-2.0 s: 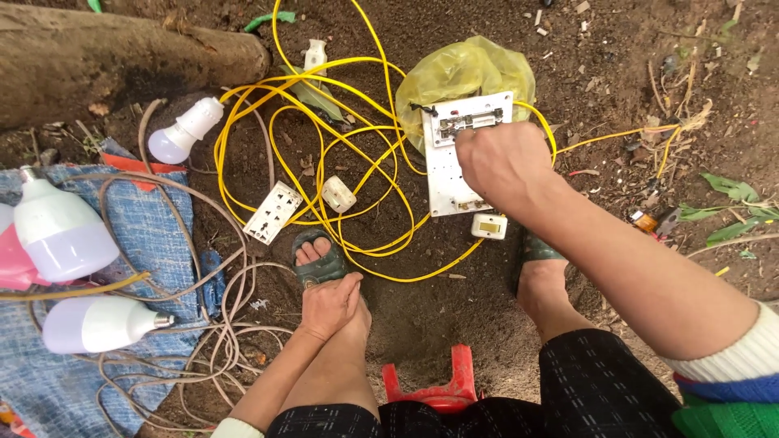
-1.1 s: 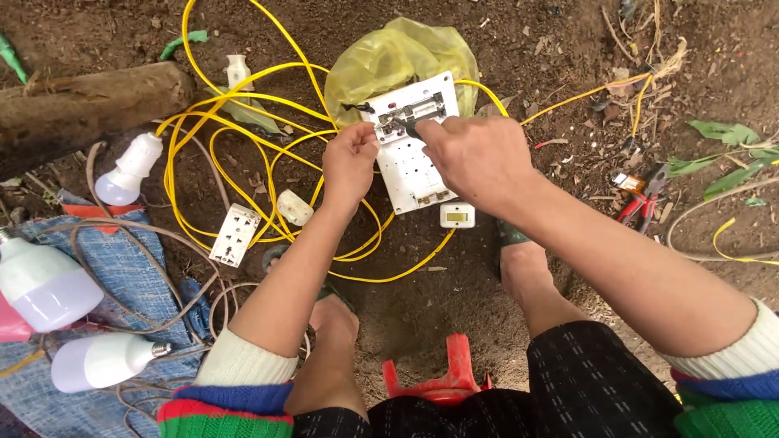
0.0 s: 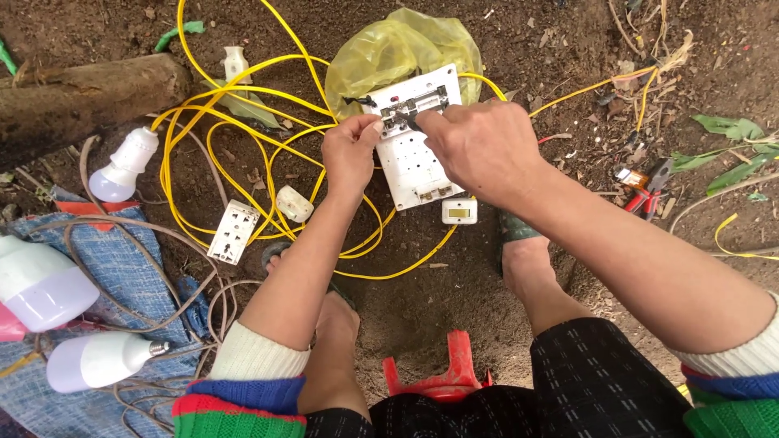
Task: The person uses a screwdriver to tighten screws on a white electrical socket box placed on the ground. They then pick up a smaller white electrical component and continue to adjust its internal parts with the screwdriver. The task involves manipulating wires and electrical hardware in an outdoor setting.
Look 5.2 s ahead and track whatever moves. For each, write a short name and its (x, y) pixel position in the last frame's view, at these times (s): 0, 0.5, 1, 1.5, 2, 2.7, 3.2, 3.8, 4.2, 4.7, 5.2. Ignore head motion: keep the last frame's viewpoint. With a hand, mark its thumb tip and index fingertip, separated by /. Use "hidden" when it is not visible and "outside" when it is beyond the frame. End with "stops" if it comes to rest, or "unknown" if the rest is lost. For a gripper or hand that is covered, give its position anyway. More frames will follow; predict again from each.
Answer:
black-handled screwdriver: (411, 120) (410, 122) (409, 122) (426, 117) (454, 159) (443, 178) stops
left hand: (376, 125)/(379, 117) (377, 125)/(381, 118) (381, 121)/(383, 118) (380, 122)/(382, 120) (324, 282)/(329, 276) (324, 301)/(332, 292) (324, 298)/(331, 288) (320, 294)/(330, 281) (317, 294)/(328, 284) (311, 290)/(316, 279) (250, 250)/(218, 230)
right hand: (428, 127)/(439, 131) (424, 131)/(436, 136) (423, 131)/(440, 137) (437, 131)/(437, 119) (467, 167)/(454, 148) (479, 197)/(475, 176) (471, 216)/(474, 196) (467, 214)/(465, 187) (470, 230)/(463, 202) (475, 230)/(468, 200) (511, 207)/(507, 179)

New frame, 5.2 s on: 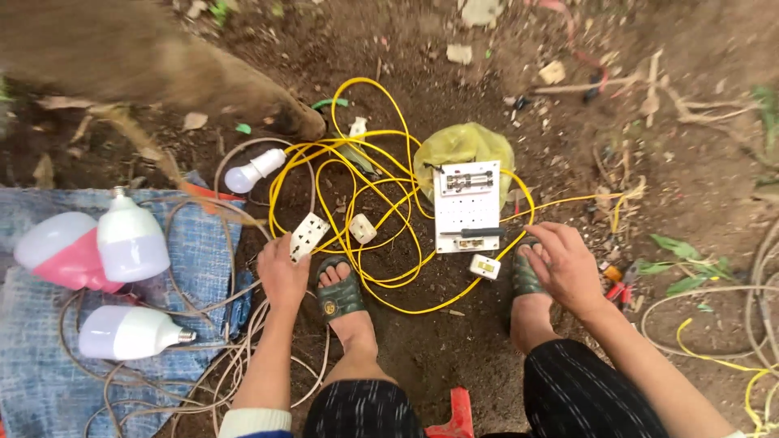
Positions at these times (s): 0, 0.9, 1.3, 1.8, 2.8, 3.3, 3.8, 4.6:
black-handled screwdriver: (475, 232) (475, 232) (475, 232) (476, 212) (385, 343) (403, 377) (397, 377) (392, 358)
small white rectangular socket strip: (307, 236) (307, 330) (266, 309) (323, 272) (357, 261) (356, 249) (352, 248) (346, 257)
left hand: (307, 258)/(289, 236) (268, 348)/(305, 303) (228, 315)/(278, 275) (281, 248)/(342, 240) (311, 233)/(379, 236) (305, 221)/(379, 216) (302, 224)/(375, 217) (292, 237)/(369, 226)
right hand: (527, 251)/(527, 228) (417, 241)/(412, 215) (495, 219)/(484, 210) (487, 213)/(488, 209) (402, 371)/(401, 335) (426, 393)/(421, 361) (420, 397)/(417, 358) (417, 378)/(414, 344)

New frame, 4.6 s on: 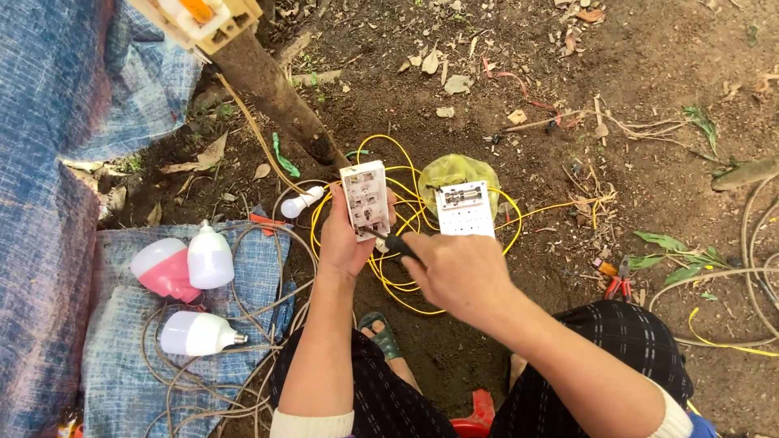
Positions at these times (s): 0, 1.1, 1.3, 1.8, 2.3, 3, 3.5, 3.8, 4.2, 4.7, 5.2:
black-handled screwdriver: (394, 243) (384, 237) (391, 264) (421, 236) (438, 246) (395, 247) (599, 145) (612, 179) (491, 215) (453, 219) (457, 222)
small white rectangular socket strip: (366, 200) (351, 197) (344, 196) (341, 199) (372, 225) (379, 220) (377, 199) (347, 206) (344, 204) (421, 230) (426, 228)
left hand: (334, 186)/(380, 180) (317, 189)/(358, 175) (314, 193)/(351, 177) (323, 193)/(342, 174) (338, 212)/(378, 204) (352, 204)/(390, 208) (395, 211)/(355, 179) (343, 199)/(342, 185) (342, 198)/(342, 185) (409, 237)/(414, 212) (406, 251)/(404, 195)
right hand: (411, 255)/(409, 240) (398, 254)/(396, 230) (403, 261)/(398, 246) (419, 256)/(413, 222) (445, 262)/(442, 233) (409, 264)/(409, 242) (566, 168)/(577, 134) (549, 171)/(544, 159) (457, 217)/(446, 201) (427, 228)/(423, 211) (426, 226)/(432, 235)

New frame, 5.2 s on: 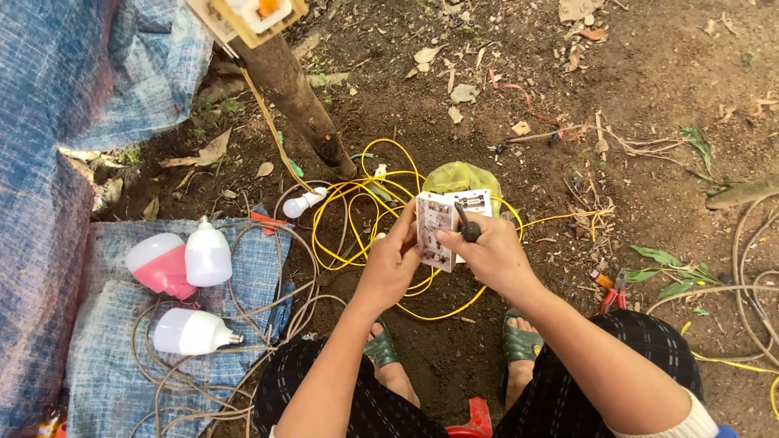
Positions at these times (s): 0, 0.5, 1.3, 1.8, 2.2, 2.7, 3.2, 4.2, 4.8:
black-handled screwdriver: (469, 226) (462, 242) (449, 246) (440, 248) (437, 248) (455, 236) (450, 255) (467, 232) (438, 253)
small white rectangular socket strip: (436, 231) (433, 237) (425, 237) (425, 250) (418, 248) (430, 237) (440, 259) (413, 217) (428, 220)
left hand: (415, 254)/(415, 197) (419, 237)/(420, 213) (413, 230)/(406, 197) (411, 236)/(413, 195) (400, 224)/(406, 205) (380, 215)/(376, 214) (439, 243)/(457, 226) (392, 216)/(408, 192) (412, 220)/(424, 199)
right hand: (437, 229)/(442, 239) (432, 243)/(447, 259) (424, 251)/(442, 263) (424, 253)/(443, 267) (420, 250)/(438, 264) (450, 241)/(451, 239) (454, 269)/(443, 240) (466, 243)/(465, 221) (449, 260)/(448, 251)

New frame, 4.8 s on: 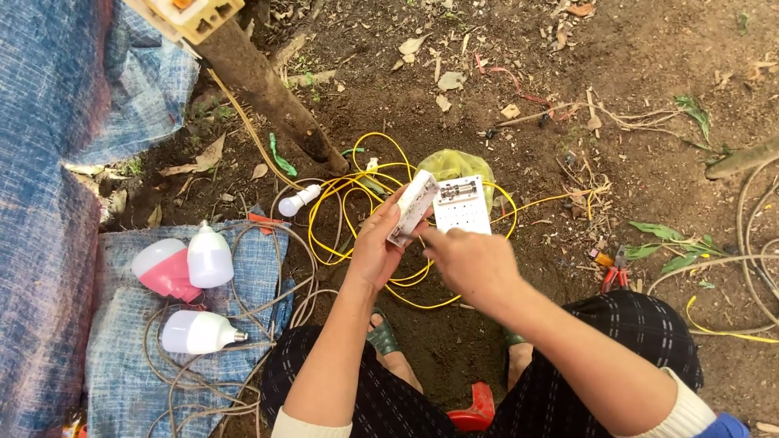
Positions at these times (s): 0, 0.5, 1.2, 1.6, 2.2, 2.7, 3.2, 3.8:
black-handled screwdriver: (420, 238) (415, 243) (406, 227) (394, 246) (390, 250) (391, 252) (423, 247) (426, 249)
small white rectangular socket strip: (411, 208) (415, 212) (402, 204) (398, 212) (395, 211) (392, 208) (402, 206) (414, 232)
left hand: (395, 209)/(408, 188) (398, 210)/(411, 190) (385, 204)/(394, 182) (377, 212)/(390, 191) (375, 210)/(386, 191) (371, 208)/(381, 187) (396, 226)/(385, 202) (397, 245)/(399, 226)
right hand: (431, 245)/(431, 237) (425, 250)/(426, 241) (415, 242)/(421, 237) (405, 254)/(395, 257) (402, 254)/(392, 251) (401, 256)/(389, 257) (430, 257)/(426, 242) (423, 255)/(424, 250)

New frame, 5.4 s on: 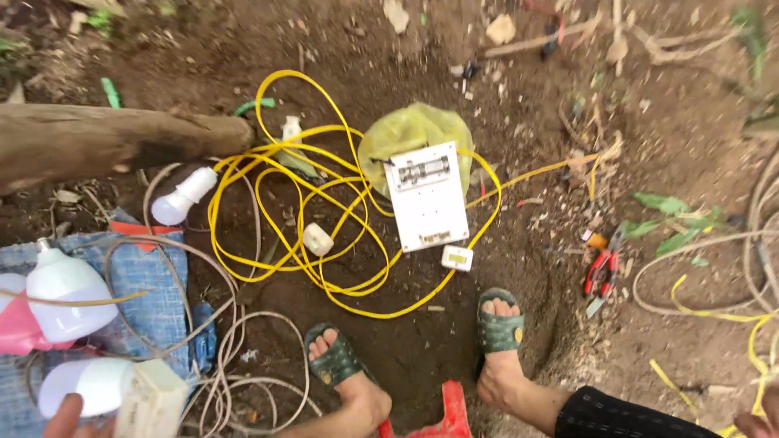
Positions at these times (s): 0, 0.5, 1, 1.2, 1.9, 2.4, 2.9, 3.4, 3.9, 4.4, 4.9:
black-handled screwdriver: hidden (695, 399) outside outside outside outside (239, 425) outside outside outside outside
small white rectangular socket strip: (151, 400) (217, 426) outside outside outside outside (234, 414) (233, 415) (244, 404) (251, 418) (243, 426)
left hand: (110, 418)/(82, 397) outside/(188, 386) outside outside outside/(203, 386) outside/(200, 391) (204, 434)/(202, 368) (196, 432)/(205, 373) (204, 421)/(218, 364) (211, 431)/(229, 372) (201, 437)/(221, 380)
right hand: outside (626, 405)/(619, 367) outside outside outside/(236, 431) outside/(237, 391) outside/(234, 391) outside/(228, 409) outside/(235, 413) outside/(240, 418) outside/(239, 431)

